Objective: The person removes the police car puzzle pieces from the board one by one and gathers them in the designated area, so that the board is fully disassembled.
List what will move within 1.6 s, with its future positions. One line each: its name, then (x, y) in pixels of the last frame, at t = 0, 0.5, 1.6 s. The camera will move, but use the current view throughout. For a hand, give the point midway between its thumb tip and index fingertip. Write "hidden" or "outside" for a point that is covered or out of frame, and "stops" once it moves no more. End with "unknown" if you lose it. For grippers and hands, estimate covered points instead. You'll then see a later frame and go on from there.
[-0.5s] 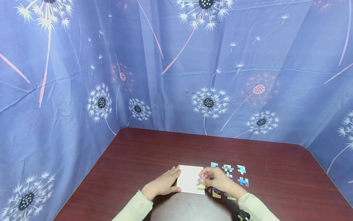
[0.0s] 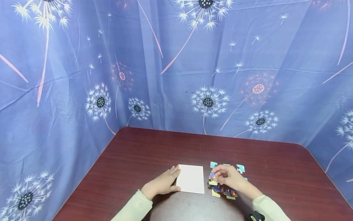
blue and yellow puzzle piece: (213, 180) (231, 180) hidden
right hand: (215, 176) (233, 176) unknown

